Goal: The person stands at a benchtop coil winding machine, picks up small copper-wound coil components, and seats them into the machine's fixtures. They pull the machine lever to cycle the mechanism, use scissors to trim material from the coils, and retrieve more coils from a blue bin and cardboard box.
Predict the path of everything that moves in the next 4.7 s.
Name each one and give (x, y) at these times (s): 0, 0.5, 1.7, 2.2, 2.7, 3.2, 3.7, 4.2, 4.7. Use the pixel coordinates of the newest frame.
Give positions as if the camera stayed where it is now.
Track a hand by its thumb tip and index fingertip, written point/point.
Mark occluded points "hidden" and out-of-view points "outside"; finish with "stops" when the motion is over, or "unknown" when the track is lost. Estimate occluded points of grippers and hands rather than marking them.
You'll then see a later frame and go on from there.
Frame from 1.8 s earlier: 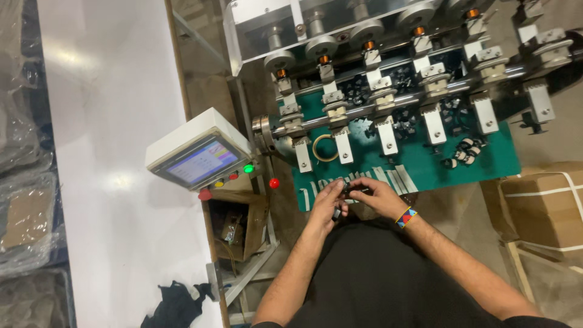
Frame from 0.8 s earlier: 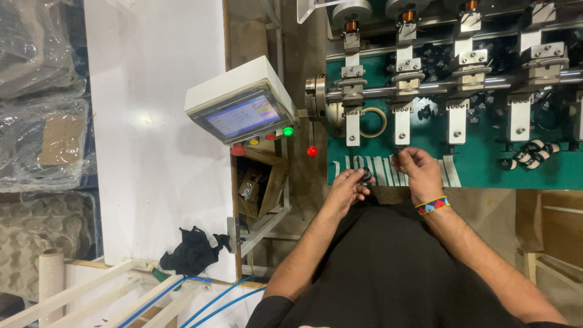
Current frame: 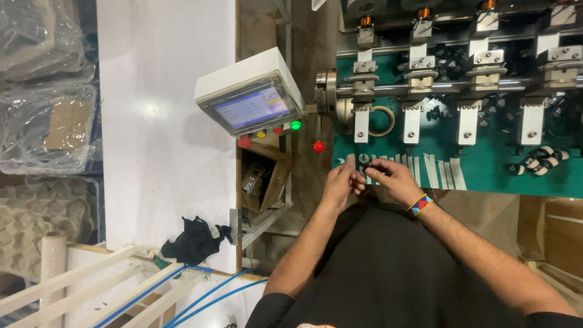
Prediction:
black plastic bobbin: (367, 166) (359, 149) (361, 148) (361, 148) (361, 148) hidden hidden hidden hidden
bunch of taped coils: (539, 161) (539, 161) (540, 161) (515, 159) (516, 162) (492, 168) (339, 270) (269, 320) hidden
left hand: (348, 159)/(354, 173) (332, 161)/(344, 169) (370, 141)/(377, 144) (382, 185)/(375, 188) (374, 248)/(369, 252) (365, 255)/(363, 251) (349, 276)/(347, 277) (345, 288)/(344, 290) (358, 265)/(352, 266)
right hand: (369, 171)/(368, 165) (364, 151)/(359, 152) (496, 149)/(540, 139) (488, 171)/(493, 155) (494, 171)/(494, 158) (477, 168)/(472, 159) (346, 271)/(332, 264) (301, 306)/(283, 303) (519, 287)/(526, 283)

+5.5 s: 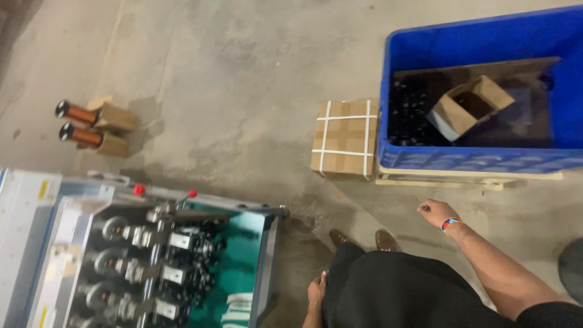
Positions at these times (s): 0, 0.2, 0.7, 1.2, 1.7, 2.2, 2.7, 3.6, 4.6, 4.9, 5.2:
small open cardboard box: (471, 108) (471, 108) (471, 108) (473, 111) (521, 103) (505, 122) (456, 130) (429, 117) (418, 118) (416, 120) (422, 126)
large blue plastic bin: (487, 96) (487, 96) (487, 96) (505, 86) (498, 82) (490, 81) (477, 83) (455, 86) (459, 80) stops
left hand: (327, 263)/(325, 273) (333, 225)/(330, 235) (368, 123)/(361, 127) (386, 118)/(375, 119) (384, 119)/(375, 122) (382, 120)/(373, 124) (383, 124)/(374, 126) stops
right hand: (414, 208)/(416, 207) (429, 234)/(435, 237) (511, 192)/(507, 193) (472, 118)/(479, 129) (506, 134)/(533, 105) (496, 134)/(501, 141) (451, 141)/(454, 143) (437, 118)/(430, 127) (424, 127)/(419, 134) (423, 126)/(416, 133) (425, 127)/(414, 131)

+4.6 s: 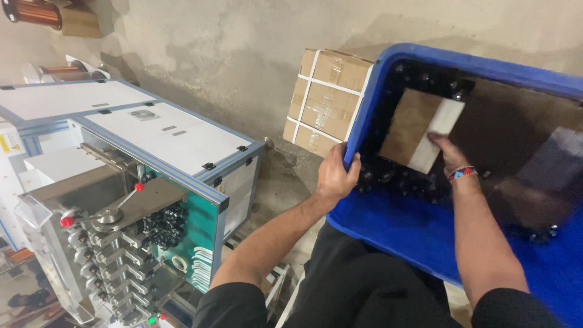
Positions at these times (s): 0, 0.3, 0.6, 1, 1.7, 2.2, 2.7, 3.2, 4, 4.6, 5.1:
small open cardboard box: (422, 130) (417, 135) (416, 154) (422, 148) (458, 146) (493, 152) (498, 143) stops
large blue plastic bin: (469, 169) (465, 168) (468, 168) (464, 162) (472, 163) (494, 178) (505, 170) (529, 170) (529, 177) stops
clear plastic bag: hidden hidden hidden hidden hidden (413, 171) (407, 177) (422, 229) (468, 228) (442, 214) (400, 191)
left hand: (357, 155)/(348, 144) (356, 156)/(347, 144) (356, 155)/(345, 142) (355, 154)/(346, 144) (355, 151)/(346, 143) (355, 150)/(347, 142) (358, 143)/(350, 138) (364, 132)/(351, 123) (411, 172)/(412, 168) (411, 185)/(417, 173) (388, 160)/(398, 154)
right hand: (428, 138)/(422, 134) (427, 137)/(419, 132) (425, 144)/(415, 134) (435, 144)/(416, 128) (500, 141)/(472, 127) (516, 143)/(527, 138) (417, 179)/(418, 175) (453, 227)/(449, 209) (522, 273)/(536, 255) (466, 239)/(484, 224) (425, 227)/(458, 207)

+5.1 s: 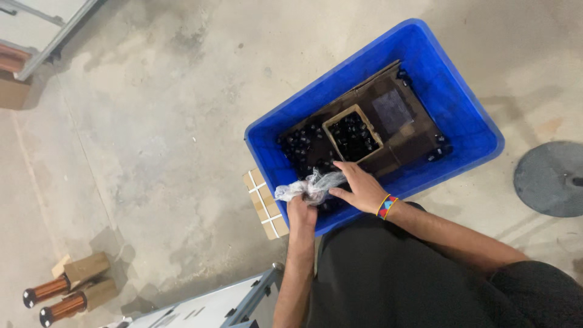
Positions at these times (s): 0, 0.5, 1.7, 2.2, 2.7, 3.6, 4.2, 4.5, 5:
clear plastic bag: (310, 188) (347, 187) (393, 199) (580, 109) (481, 116) hidden hidden hidden hidden
left hand: (303, 184)/(305, 177) (347, 198)/(344, 174) (382, 186)/(388, 181) (364, 194)/(364, 189) (339, 272)/(336, 275) (343, 321)/(346, 320) outside outside outside
right hand: (332, 190)/(333, 167) (347, 185)/(350, 173) (401, 220)/(403, 192) (560, 114)/(575, 106) (497, 110)/(508, 97) (374, 231)/(376, 225) (321, 294)/(323, 282) (297, 313)/(297, 302) (246, 325)/(252, 315)

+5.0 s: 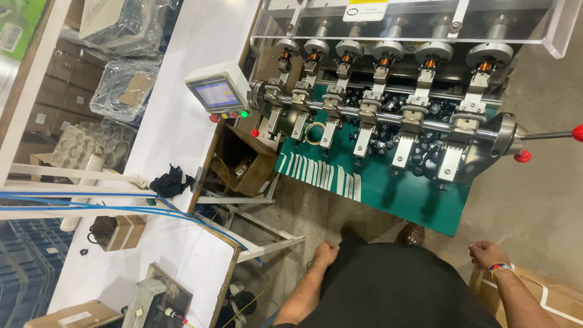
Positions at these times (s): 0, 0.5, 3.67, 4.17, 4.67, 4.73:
left hand: (342, 244)/(338, 245) (339, 221)/(332, 222) (277, 127)/(274, 132) (251, 117)/(271, 122) (267, 137)/(284, 144) (285, 158)/(292, 167)
right hand: (457, 234)/(459, 240) (441, 246)/(439, 253) unknown

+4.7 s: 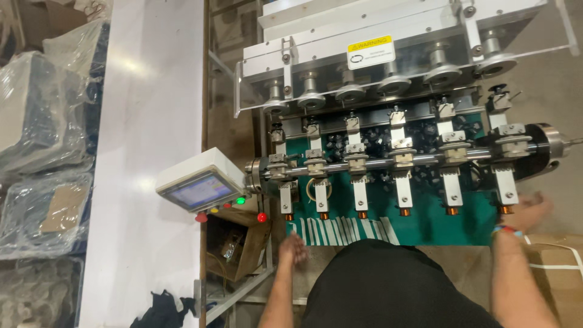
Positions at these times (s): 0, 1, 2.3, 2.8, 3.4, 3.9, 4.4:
black-handled scissors: hidden hidden hidden (391, 218) (361, 227) (363, 240) (472, 251)
left hand: (289, 228)/(299, 234) (307, 285)/(307, 292) (318, 262)/(316, 268) (325, 249)/(323, 253) (322, 266)/(324, 266) (329, 270)/(325, 271) (364, 258)/(364, 259)
right hand: (514, 187)/(539, 180) (342, 206)/(336, 198) (451, 175)/(479, 178) (389, 229)/(402, 215) (365, 238)/(369, 226) (369, 251)/(371, 238) (484, 260)/(478, 242)

